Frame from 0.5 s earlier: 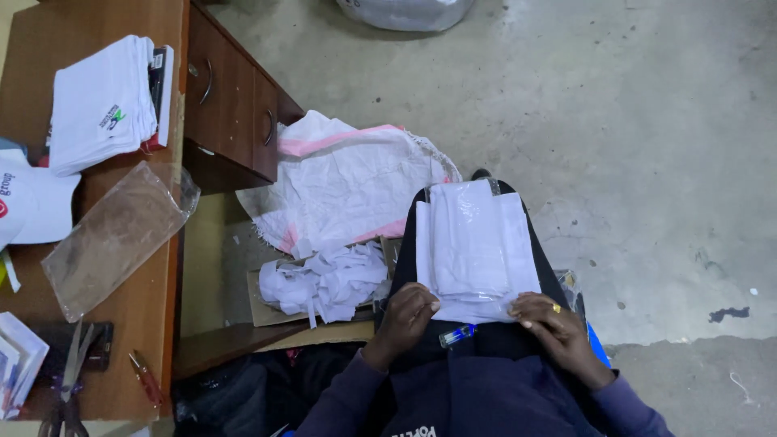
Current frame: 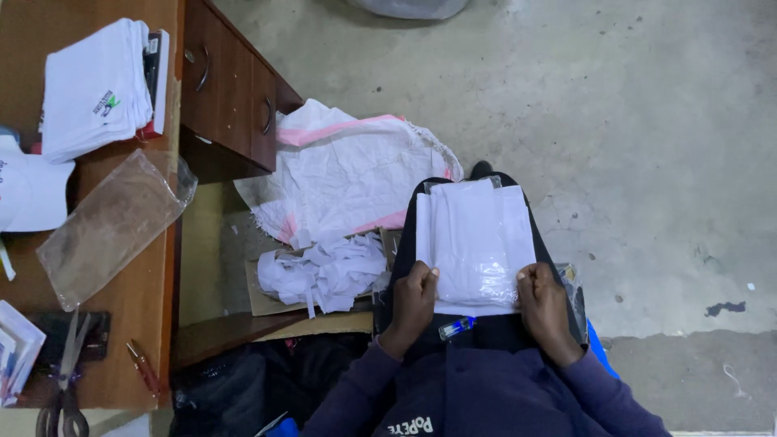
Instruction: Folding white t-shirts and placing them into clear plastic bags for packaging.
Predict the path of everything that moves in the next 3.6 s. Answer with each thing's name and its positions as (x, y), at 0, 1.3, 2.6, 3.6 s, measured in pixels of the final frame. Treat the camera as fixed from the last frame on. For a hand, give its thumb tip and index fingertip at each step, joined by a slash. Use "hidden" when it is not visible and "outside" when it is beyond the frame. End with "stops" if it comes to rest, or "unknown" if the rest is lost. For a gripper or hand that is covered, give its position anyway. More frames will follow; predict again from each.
folded white t-shirt in clear plastic bag: (469, 246) (479, 232) (484, 226) (480, 224)
left hand: (434, 269)/(430, 284) (467, 339)/(473, 337) (453, 297)/(477, 293) (450, 266)/(445, 279)
right hand: (522, 274)/(523, 277) (554, 278)/(545, 282) (539, 293)/(508, 279) (516, 249)/(519, 262)

